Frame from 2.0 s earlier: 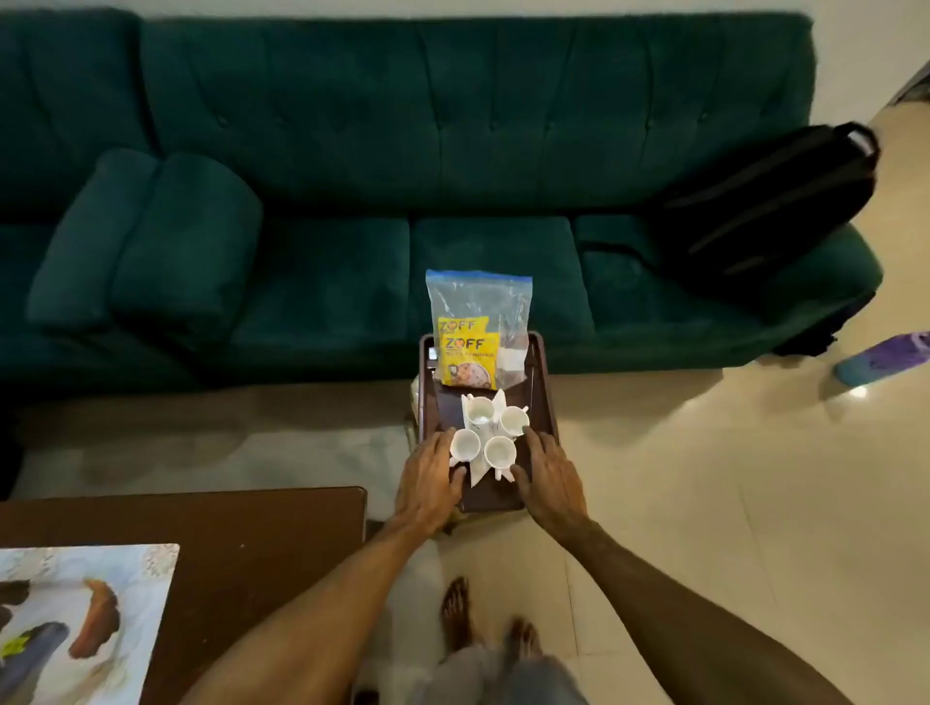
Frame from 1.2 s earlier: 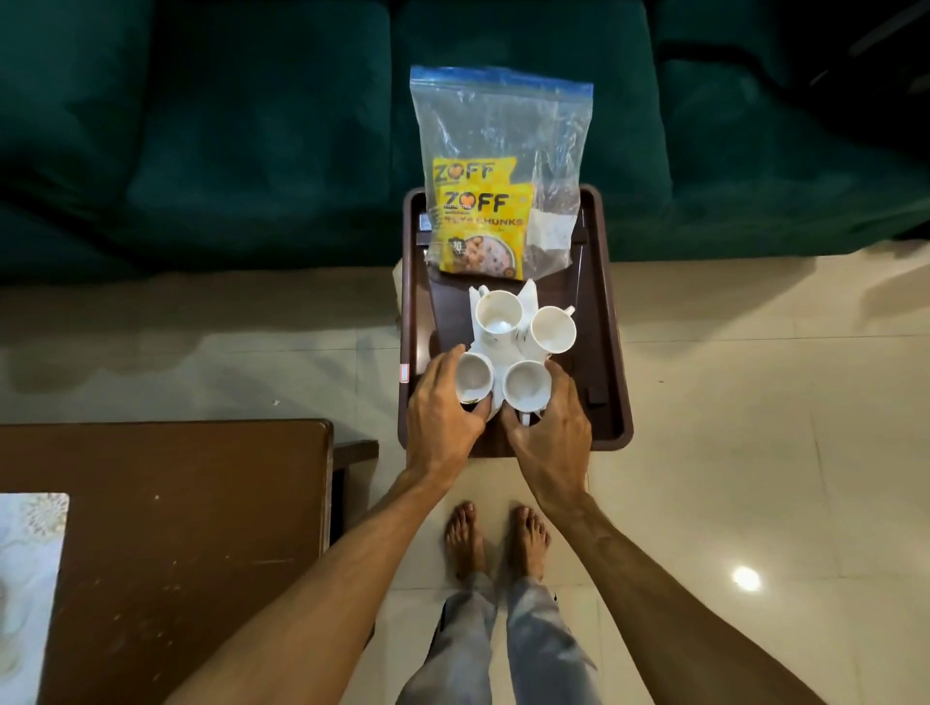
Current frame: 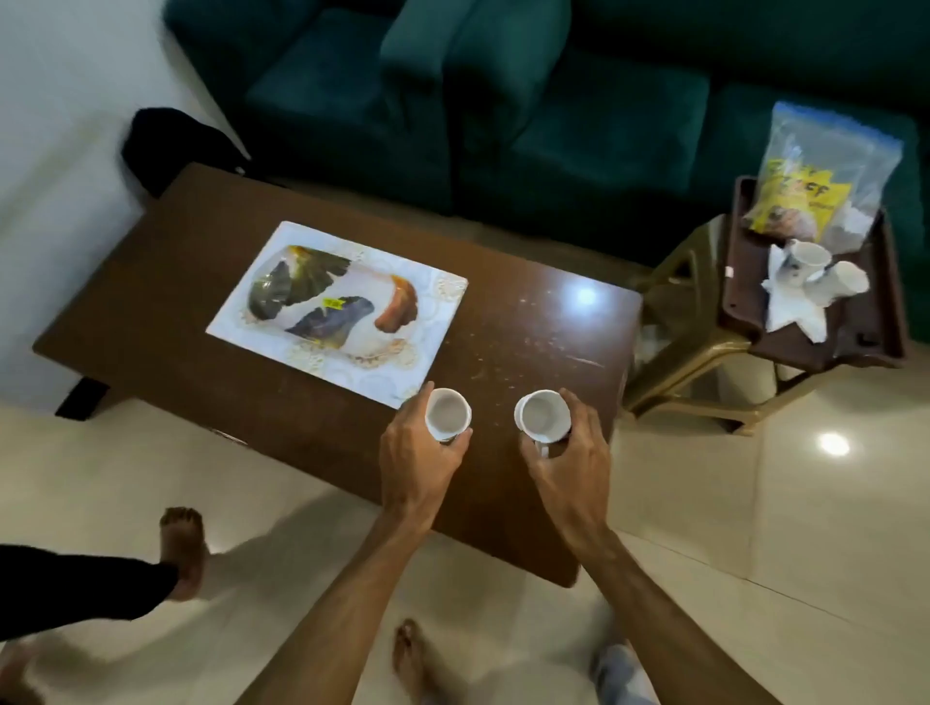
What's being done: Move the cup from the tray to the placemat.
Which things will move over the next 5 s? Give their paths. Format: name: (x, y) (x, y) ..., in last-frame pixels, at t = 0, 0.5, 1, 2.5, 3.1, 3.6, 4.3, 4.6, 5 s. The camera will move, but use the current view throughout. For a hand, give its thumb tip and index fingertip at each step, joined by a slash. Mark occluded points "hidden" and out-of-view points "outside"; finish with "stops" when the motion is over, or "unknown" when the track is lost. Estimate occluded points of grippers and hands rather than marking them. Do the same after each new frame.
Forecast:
small white cup: (448, 414) (308, 350) (291, 295) (298, 306) stops
small white cup: (543, 417) (381, 357) (341, 307) (343, 320) stops
small white cup: (806, 262) (806, 262) (806, 262) (806, 262) (806, 262) (806, 262) (812, 260) (815, 253) (712, 298)
small white cup: (843, 282) (843, 282) (843, 282) (843, 282) (843, 282) (843, 282) (843, 279) (859, 274) (788, 312)
left hand: (477, 430)/(435, 389) (330, 365)/(305, 335) (307, 306)/(293, 285) (423, 375)/(424, 326) (787, 456)/(782, 390) (856, 317)/(838, 268) (821, 277)/(814, 242) (829, 266)/(819, 230) (730, 318)/(716, 273)
right hand: (521, 438)/(561, 395) (361, 373)/(393, 337) (322, 320)/(353, 291) (460, 371)/(512, 348) (836, 472)/(901, 449) (913, 340)/outside (835, 281)/(859, 266) (846, 279)/(882, 256) (773, 326)/(812, 291)

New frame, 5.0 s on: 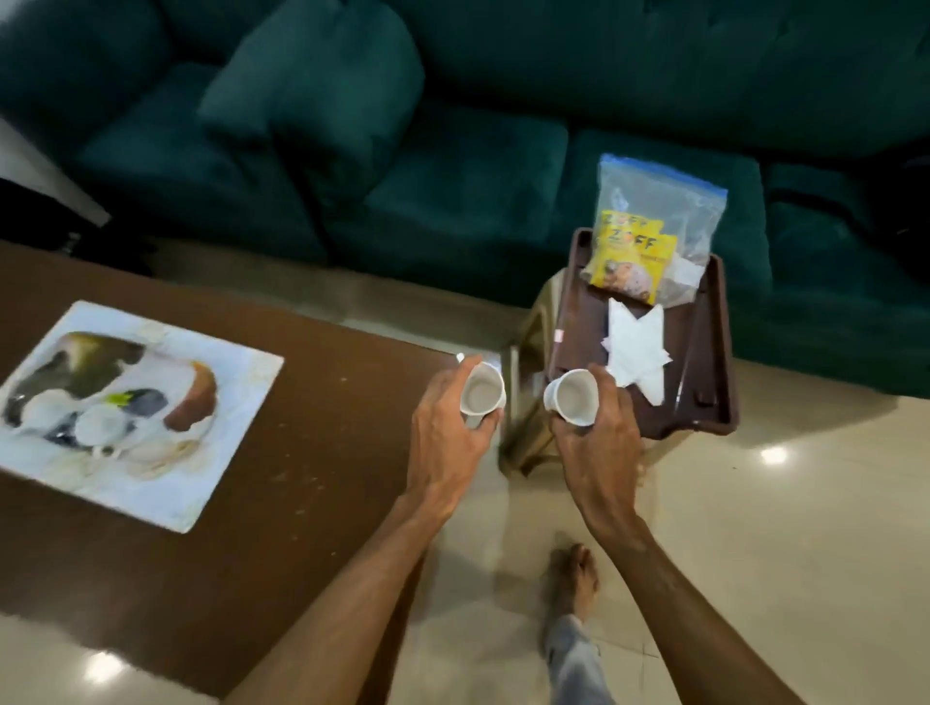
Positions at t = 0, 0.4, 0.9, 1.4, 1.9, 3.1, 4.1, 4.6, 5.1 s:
small white cup: (49, 413) (49, 413) (49, 413) (49, 413) (49, 413) (50, 406) (57, 406) (62, 407) (68, 408)
small white cup: (481, 390) (103, 501) outside (29, 345) (101, 351) (88, 349) stops
small white cup: (574, 397) (265, 482) (52, 421) (113, 359) (140, 363) (121, 359) stops
left hand: (503, 413)/(481, 361) (141, 518)/(91, 454) outside (43, 360)/(33, 320) (106, 367)/(107, 328) (44, 430)/(60, 384) (46, 431)/(66, 382) (45, 430)/(64, 382) (46, 373)/(49, 331)
right hand: (557, 415)/(595, 373) (228, 519)/(279, 441) (10, 448)/(62, 387) (88, 378)/(118, 338) (128, 375)/(146, 345) (79, 440)/(116, 394) (78, 435)/(108, 400) (79, 437)/(114, 402) (74, 382)/(127, 362)

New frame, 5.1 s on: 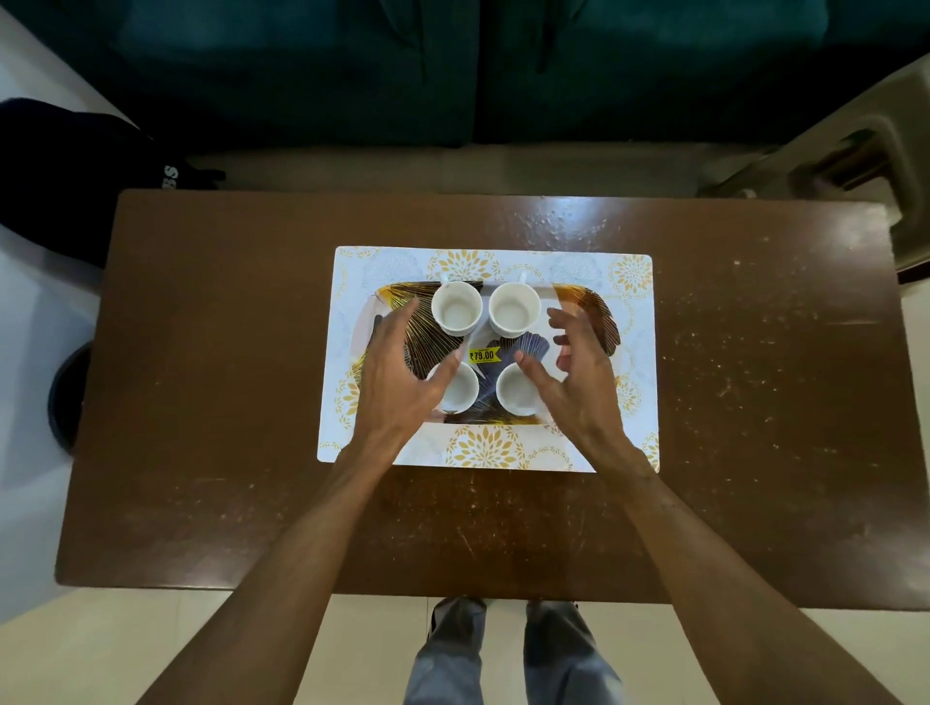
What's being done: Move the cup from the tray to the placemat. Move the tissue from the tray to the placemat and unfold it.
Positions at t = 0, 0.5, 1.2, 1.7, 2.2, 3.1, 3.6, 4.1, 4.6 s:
left hand: (459, 351)/(415, 298) (484, 318)/(447, 278) (485, 315)/(423, 277) (485, 316)/(425, 280) (445, 306)/(388, 281) outside outside outside outside
right hand: (515, 353)/(549, 310) (497, 316)/(533, 278) (493, 313)/(542, 289) (492, 314)/(537, 291) (551, 299)/(579, 286) outside outside outside outside

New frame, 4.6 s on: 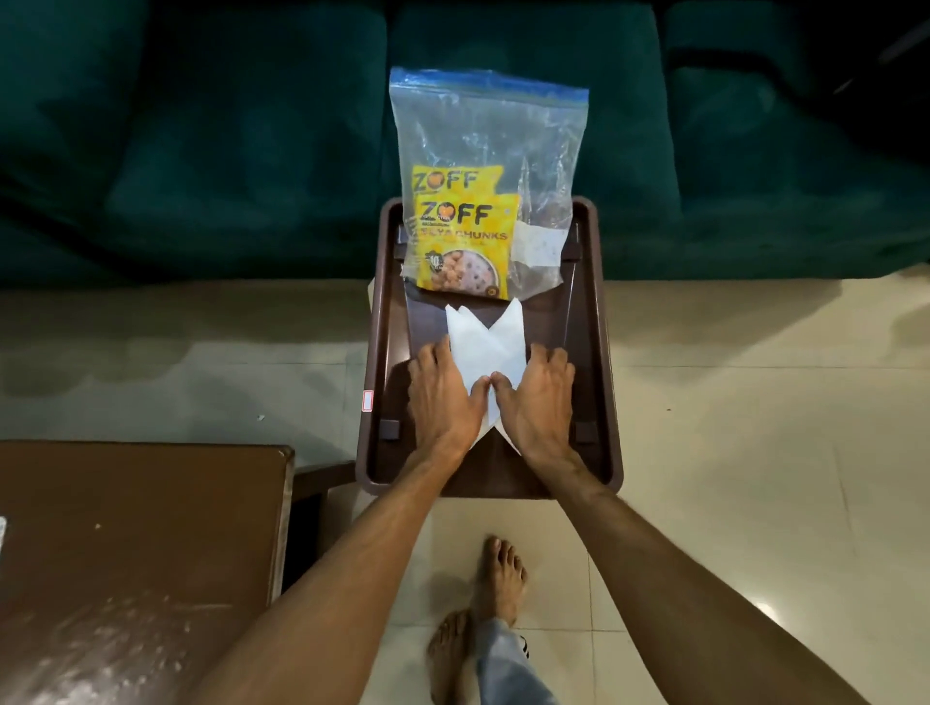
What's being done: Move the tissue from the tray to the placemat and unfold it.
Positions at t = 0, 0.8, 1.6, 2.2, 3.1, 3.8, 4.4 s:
folded white tissue: (481, 360) (314, 473) outside outside outside outside outside
folded white tissue: (506, 353) (329, 482) outside outside outside outside outside
left hand: (488, 376)/(448, 341) (302, 465)/(283, 445) outside outside outside outside outside
right hand: (499, 372)/(535, 348) (328, 463)/(336, 445) outside outside outside outside outside

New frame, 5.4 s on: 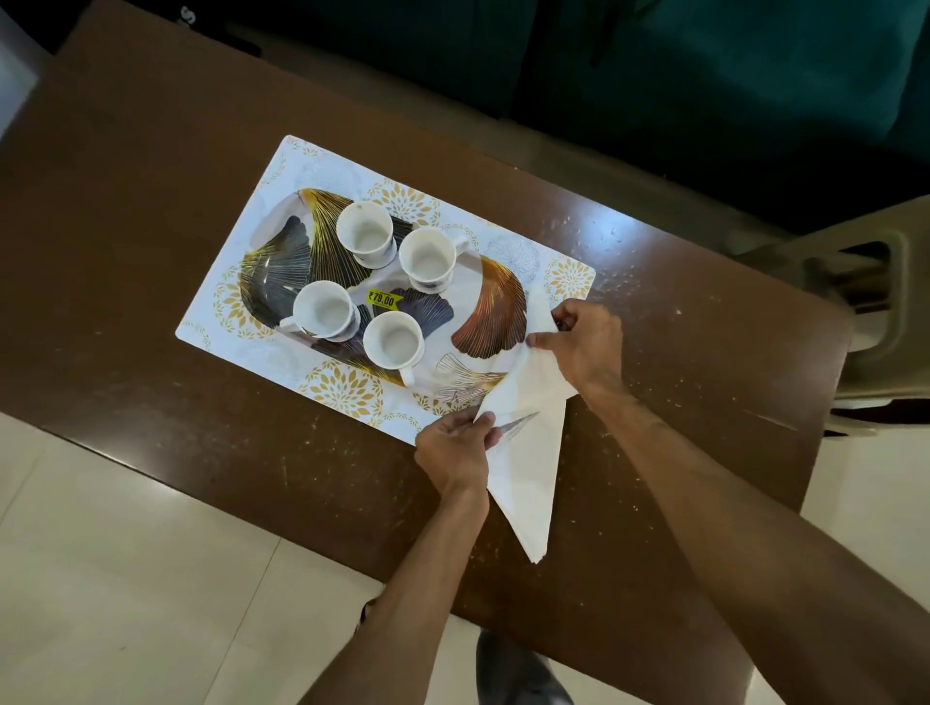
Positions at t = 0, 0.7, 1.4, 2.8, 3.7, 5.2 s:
folded white tissue: (526, 477) (526, 477) (567, 492) (526, 503) (84, 340) (221, 228)
left hand: (490, 416)/(482, 412) (475, 408)/(469, 412) (543, 481)/(530, 449) (501, 469)/(473, 428) (84, 333)/(109, 322) (219, 240)/(237, 210)
right hand: (525, 334)/(547, 323) (529, 332)/(540, 312) (557, 457)/(592, 444) (526, 479)/(535, 474) (197, 351)/(202, 316) (180, 328)/(226, 281)

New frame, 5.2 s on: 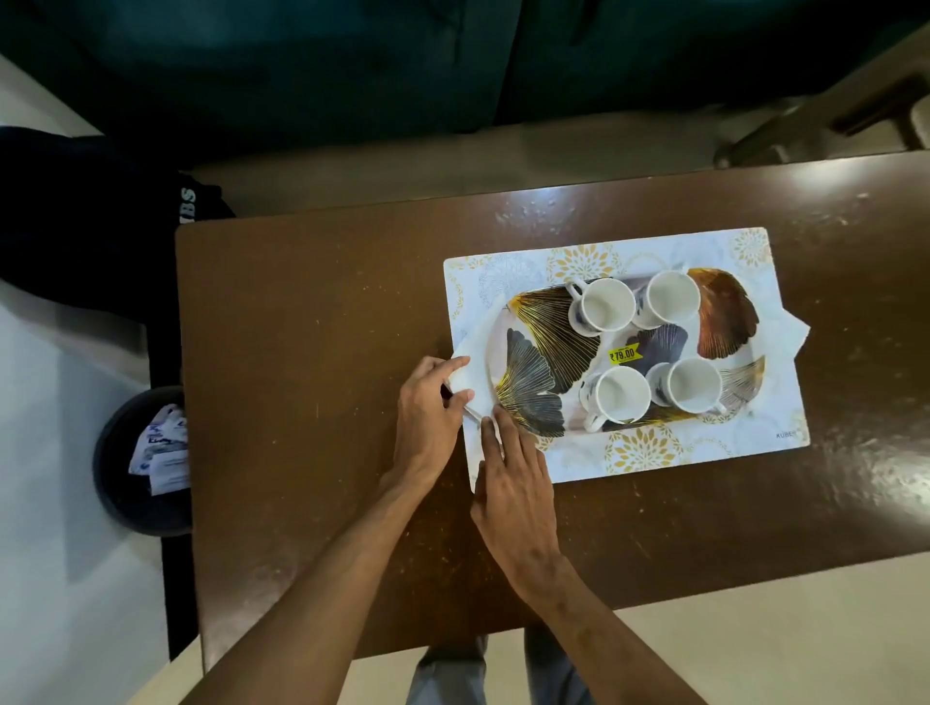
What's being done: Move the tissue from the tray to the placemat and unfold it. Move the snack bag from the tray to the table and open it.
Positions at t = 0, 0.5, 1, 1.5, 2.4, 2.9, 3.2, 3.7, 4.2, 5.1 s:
left hand: (471, 389)/(465, 353) (472, 402)/(463, 357) (483, 424)/(462, 376) (575, 459)/(563, 402) outside outside outside outside outside outside
right hand: (480, 485)/(488, 420) (487, 484)/(494, 429) (516, 484)/(515, 444) (669, 473)/(669, 433) outside outside outside outside outside outside

